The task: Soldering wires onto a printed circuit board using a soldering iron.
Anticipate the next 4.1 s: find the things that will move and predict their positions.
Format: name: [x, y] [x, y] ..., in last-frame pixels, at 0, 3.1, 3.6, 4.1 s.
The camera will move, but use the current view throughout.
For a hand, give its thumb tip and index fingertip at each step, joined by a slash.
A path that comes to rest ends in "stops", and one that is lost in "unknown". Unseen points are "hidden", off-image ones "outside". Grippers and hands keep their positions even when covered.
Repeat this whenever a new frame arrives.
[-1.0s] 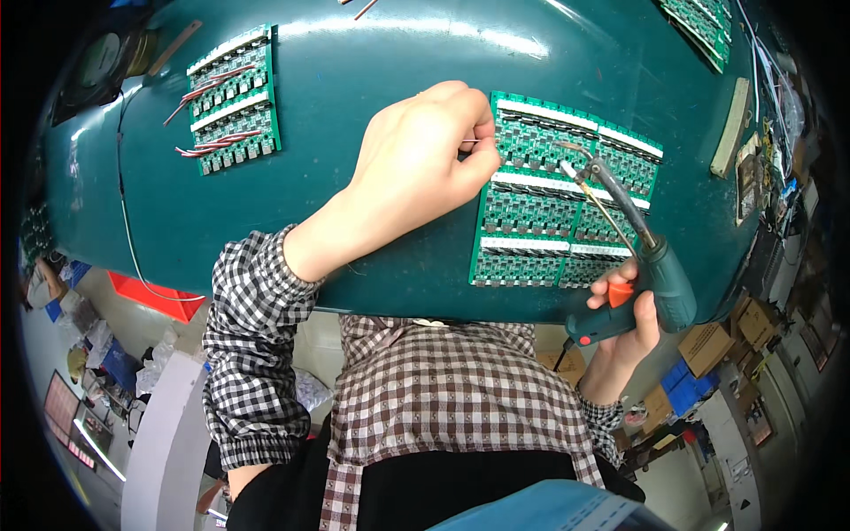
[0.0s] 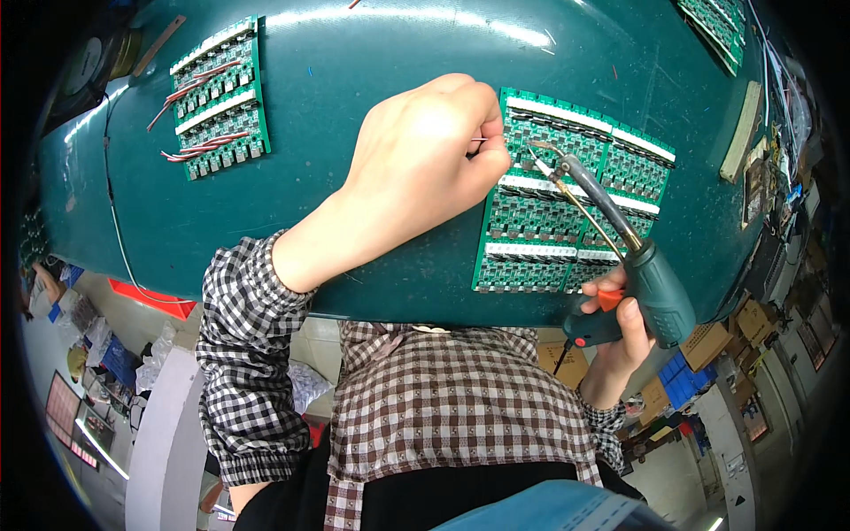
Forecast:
right hand: [627, 301]/[615, 273] [604, 310]/[607, 282] [604, 319]/[613, 286] [613, 314]/[611, 282]

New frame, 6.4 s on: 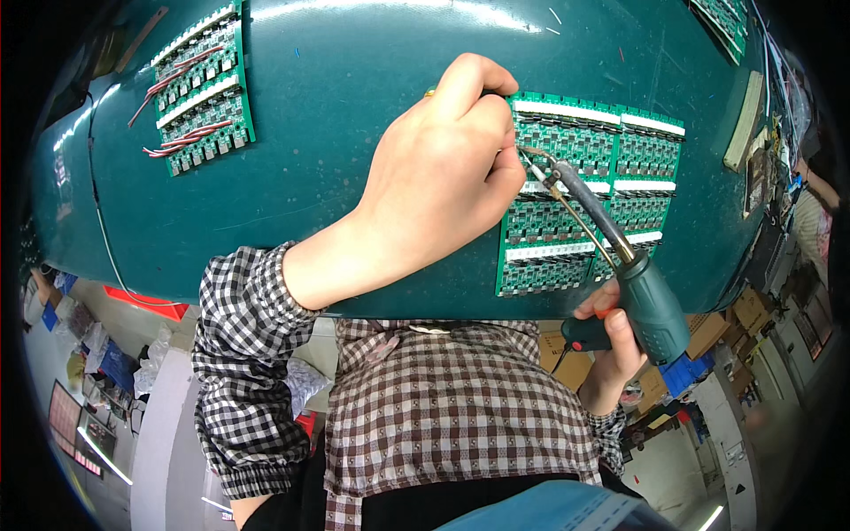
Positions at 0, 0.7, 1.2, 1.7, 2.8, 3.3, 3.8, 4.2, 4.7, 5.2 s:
green soldering gun: [643, 289] [647, 292] [648, 294] [649, 297] [641, 295] [640, 294] [646, 297] [689, 287] [724, 233] [718, 245]
left hand: [499, 146]/[492, 140] [499, 146]/[492, 140] [499, 145]/[493, 139] [501, 146]/[494, 140] [499, 147]/[493, 141] [499, 147]/[492, 141] [499, 146]/[491, 141] [496, 149]/[488, 145] [521, 249]/[548, 220] [508, 197]/[532, 157]

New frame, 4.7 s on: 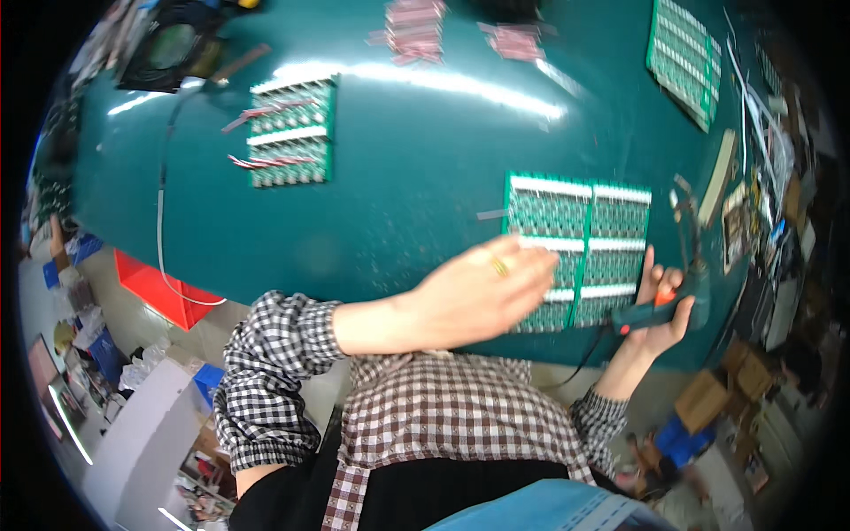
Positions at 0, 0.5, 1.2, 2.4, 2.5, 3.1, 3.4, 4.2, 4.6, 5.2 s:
green soldering gun: [695, 281] [693, 296] [691, 292] [691, 299] [690, 299] [698, 298] [698, 301] [700, 300] [703, 301] [706, 321]
short red and white wire: hidden hidden hidden hidden hidden hidden hidden [459, 104] [475, 132] [521, 220]
short red and white wire: hidden hidden hidden hidden hidden hidden hidden hidden [464, 102] [445, 109]
left hand: [515, 295]/[536, 272] [505, 249]/[521, 218] [425, 80]/[415, 72] [420, 74]/[413, 66] [421, 73]/[413, 65] [418, 62]/[407, 59] [422, 71]/[410, 69] [444, 104]/[432, 96] [457, 131]/[453, 122] [508, 217]/[508, 210]
right hand: [690, 299]/[679, 272] [692, 292]/[676, 280] [695, 293]/[681, 280] [698, 295]/[686, 281] [698, 295]/[686, 281] [702, 300]/[688, 285] [702, 305]/[688, 288] [704, 306]/[690, 289] [704, 310]/[690, 292] [702, 340]/[685, 313]

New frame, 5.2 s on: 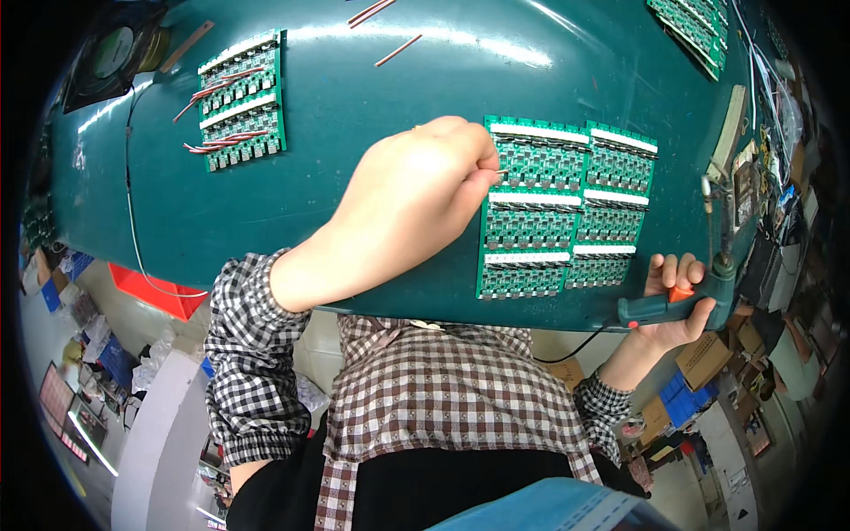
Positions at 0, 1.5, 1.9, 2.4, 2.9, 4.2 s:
green soldering gun: [717, 288] [714, 265] [675, 285] [650, 291] [666, 293] [666, 292]
short red and white wire: [499, 171] [470, 139] [494, 160] [527, 165] [509, 158] [483, 165]
left hand: [483, 169]/[482, 160] [454, 145]/[449, 143] [483, 183]/[485, 171] [514, 175]/[525, 171] [485, 170]/[498, 152] [489, 161]/[482, 159]
right hand: [712, 308]/[695, 276] [719, 272]/[702, 248] [672, 312]/[650, 273] [630, 324]/[621, 262] [651, 326]/[631, 273] [646, 317]/[631, 279]

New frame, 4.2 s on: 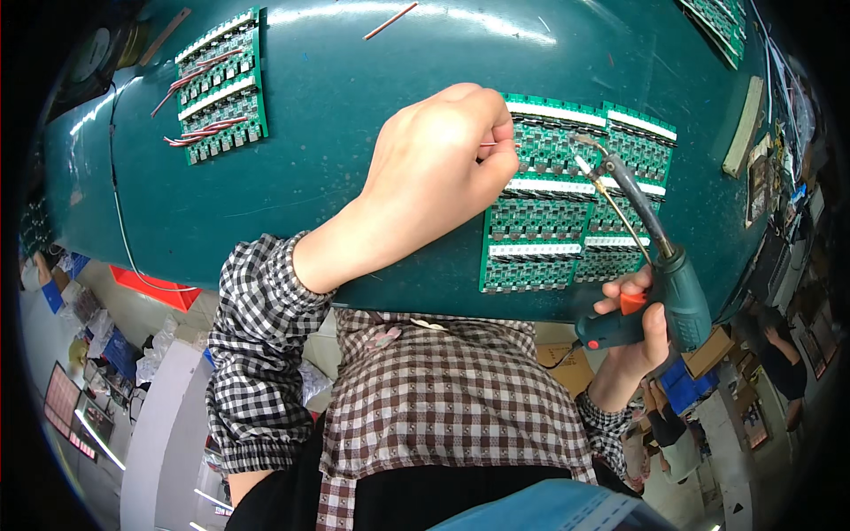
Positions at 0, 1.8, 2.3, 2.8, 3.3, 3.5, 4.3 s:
green soldering gun: [679, 285] [656, 277] stops
right hand: [657, 310]/[642, 269] [627, 306]/[623, 270] [623, 305]/[619, 274] [621, 306]/[620, 271] [623, 309]/[620, 286] stops

